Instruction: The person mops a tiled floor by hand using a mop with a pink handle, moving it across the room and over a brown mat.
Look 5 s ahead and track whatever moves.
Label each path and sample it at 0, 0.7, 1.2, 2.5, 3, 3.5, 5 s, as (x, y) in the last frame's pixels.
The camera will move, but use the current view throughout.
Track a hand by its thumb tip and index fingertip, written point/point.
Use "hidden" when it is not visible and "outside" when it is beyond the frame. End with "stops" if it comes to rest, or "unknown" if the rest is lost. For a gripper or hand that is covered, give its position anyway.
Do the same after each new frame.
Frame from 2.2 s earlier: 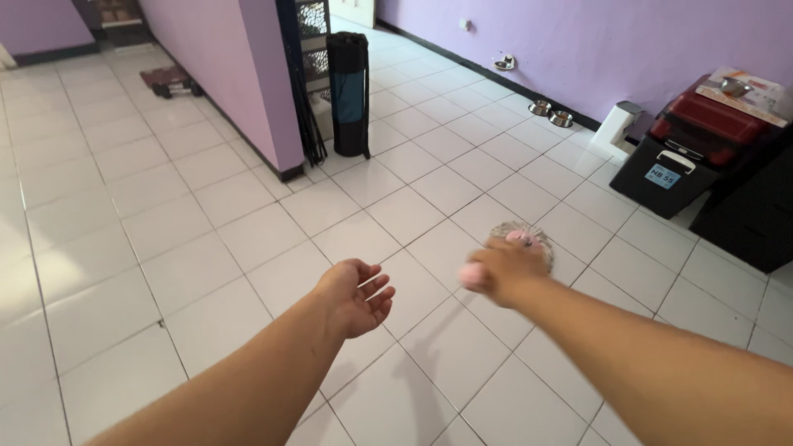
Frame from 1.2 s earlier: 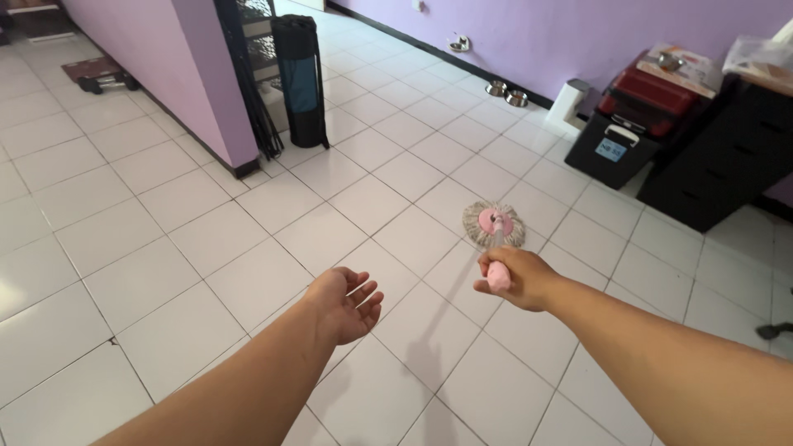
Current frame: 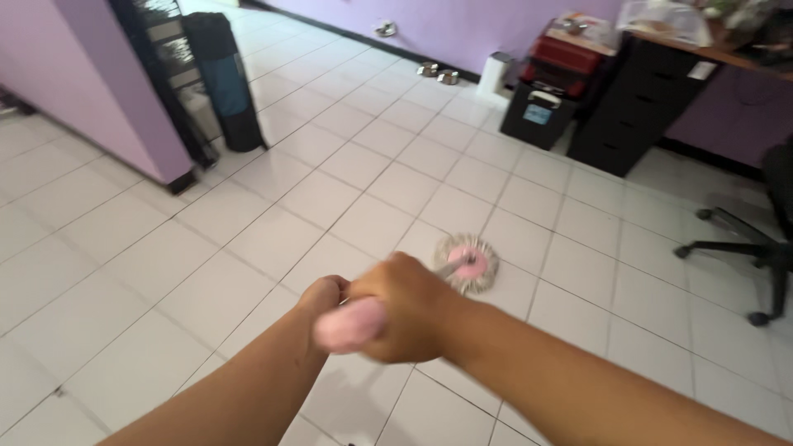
spin mop with pink handle: (444, 271) (433, 272) (492, 269) (340, 403) (258, 416) (320, 369) outside
left hand: (350, 283)/(363, 279) (375, 295)/(388, 290) (383, 302)/(397, 297) (377, 344)/(393, 354) (301, 361)/(315, 364) (224, 438)/(259, 442) (142, 425)/(164, 428)
right hand: (356, 334)/(364, 322) (415, 287)/(436, 285) (464, 277)/(480, 271) outside outside (318, 442)/(325, 384) outside

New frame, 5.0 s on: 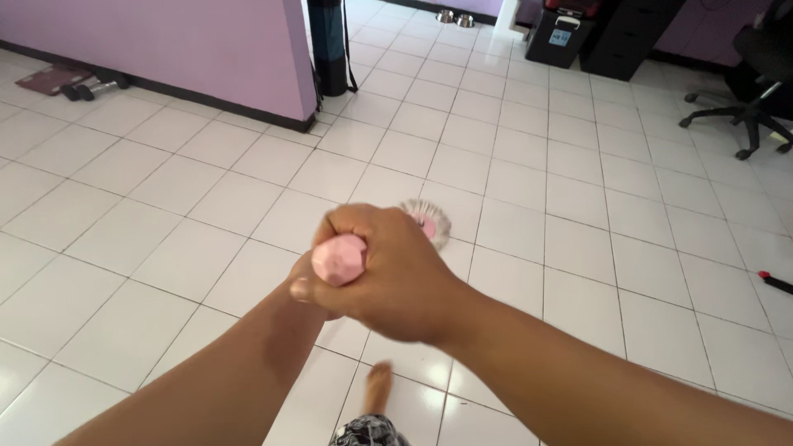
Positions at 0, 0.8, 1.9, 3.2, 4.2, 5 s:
spin mop with pink handle: (359, 251) (401, 273) (437, 278) (494, 260) (423, 307) (400, 261)
left hand: (357, 240)/(372, 240) (334, 271)/(345, 268) (318, 277)/(329, 272) (318, 279)/(330, 274) (422, 291)/(441, 309) (417, 250)/(424, 257)
right hand: (308, 302)/(334, 282) (350, 287)/(380, 284) (398, 261)/(418, 272) (485, 335)/(493, 304) (383, 345)/(399, 317) (367, 391)/(394, 346)

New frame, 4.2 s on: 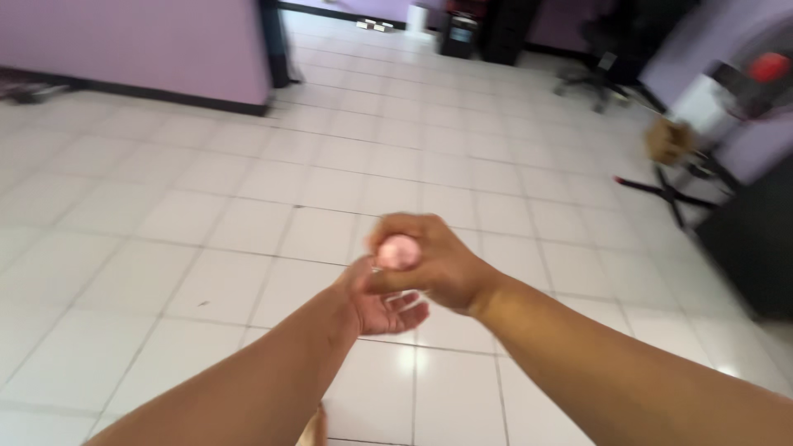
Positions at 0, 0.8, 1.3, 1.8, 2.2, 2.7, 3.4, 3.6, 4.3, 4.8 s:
spin mop with pink handle: (399, 253) (367, 236) (409, 199) (376, 237) (357, 310) (314, 358) (351, 357) (320, 418) (366, 359) outside
left hand: (391, 260)/(410, 274) (378, 233)/(386, 239) (328, 234)/(345, 245) (280, 258)/(300, 256) (277, 335)/(294, 332) (209, 396)/(236, 384) outside outside outside outside/(247, 439)
right hand: (370, 289)/(379, 267) (365, 325)/(381, 283) (426, 239)/(427, 224) (328, 331)/(347, 302) outside/(311, 407) outside outside/(363, 434) outside outside/(380, 413) outside

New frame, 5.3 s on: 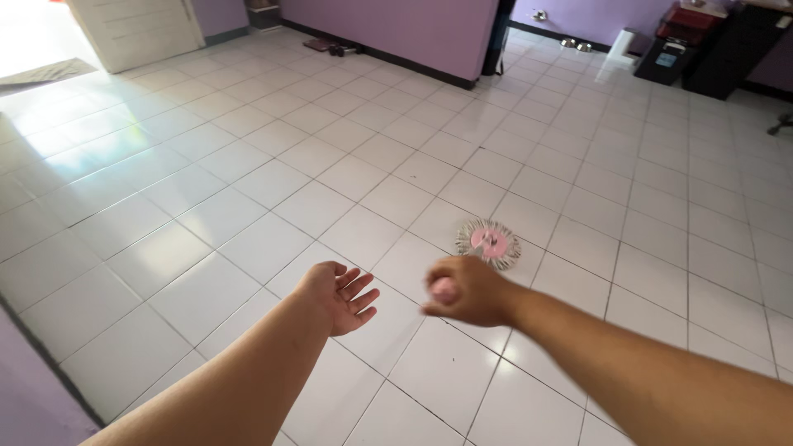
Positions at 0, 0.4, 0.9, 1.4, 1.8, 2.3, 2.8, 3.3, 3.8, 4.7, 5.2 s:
spin mop with pink handle: (475, 254) (386, 308) (444, 305) (447, 339) (450, 431) outside outside (557, 407) (491, 287) (473, 423) outside
left hand: (343, 274)/(361, 271) (356, 287)/(383, 301) (322, 349)/(352, 362) (384, 355)/(409, 369) (379, 394)/(393, 390) outside (529, 402)/(538, 424) (561, 362)/(557, 374) (402, 317)/(414, 323) (455, 377)/(487, 391) (483, 408)/(489, 408)
right hand: (419, 314)/(430, 292) (343, 328)/(358, 313) (382, 354)/(401, 331) (435, 384)/(461, 382) outside outside outside outside (534, 299)/(543, 313) outside outside

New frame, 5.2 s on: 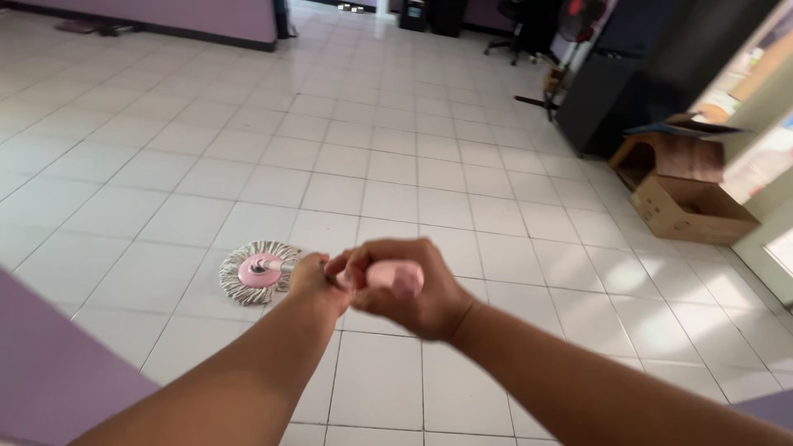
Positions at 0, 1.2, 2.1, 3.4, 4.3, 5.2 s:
spin mop with pink handle: (325, 271) (301, 391) (306, 384) outside outside outside
left hand: (326, 257)/(332, 257) (337, 350)/(332, 351) (248, 403)/(265, 399) outside outside outside
right hand: (361, 298)/(367, 294) outside outside/(331, 438) outside outside outside

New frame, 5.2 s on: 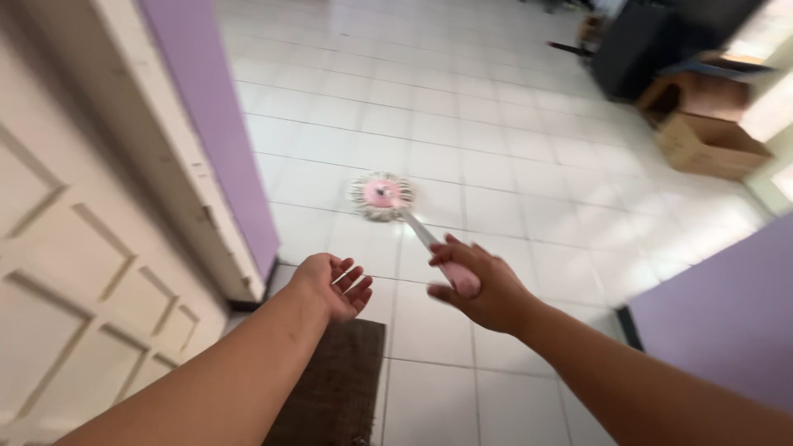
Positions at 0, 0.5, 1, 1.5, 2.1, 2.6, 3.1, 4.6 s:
spin mop with pink handle: (419, 230) (419, 220) (436, 236) (535, 310) (565, 376) outside outside outside
left hand: (338, 265)/(348, 261) (365, 264)/(376, 262) (383, 275)/(395, 271) (435, 337)/(447, 329) (475, 380)/(485, 370) (538, 420)/(550, 415) (556, 437)/outside outside
right hand: (428, 286)/(432, 260) (460, 244)/(457, 254) (448, 267)/(458, 266) (557, 344)/(561, 339) (589, 440)/(588, 422) outside outside outside

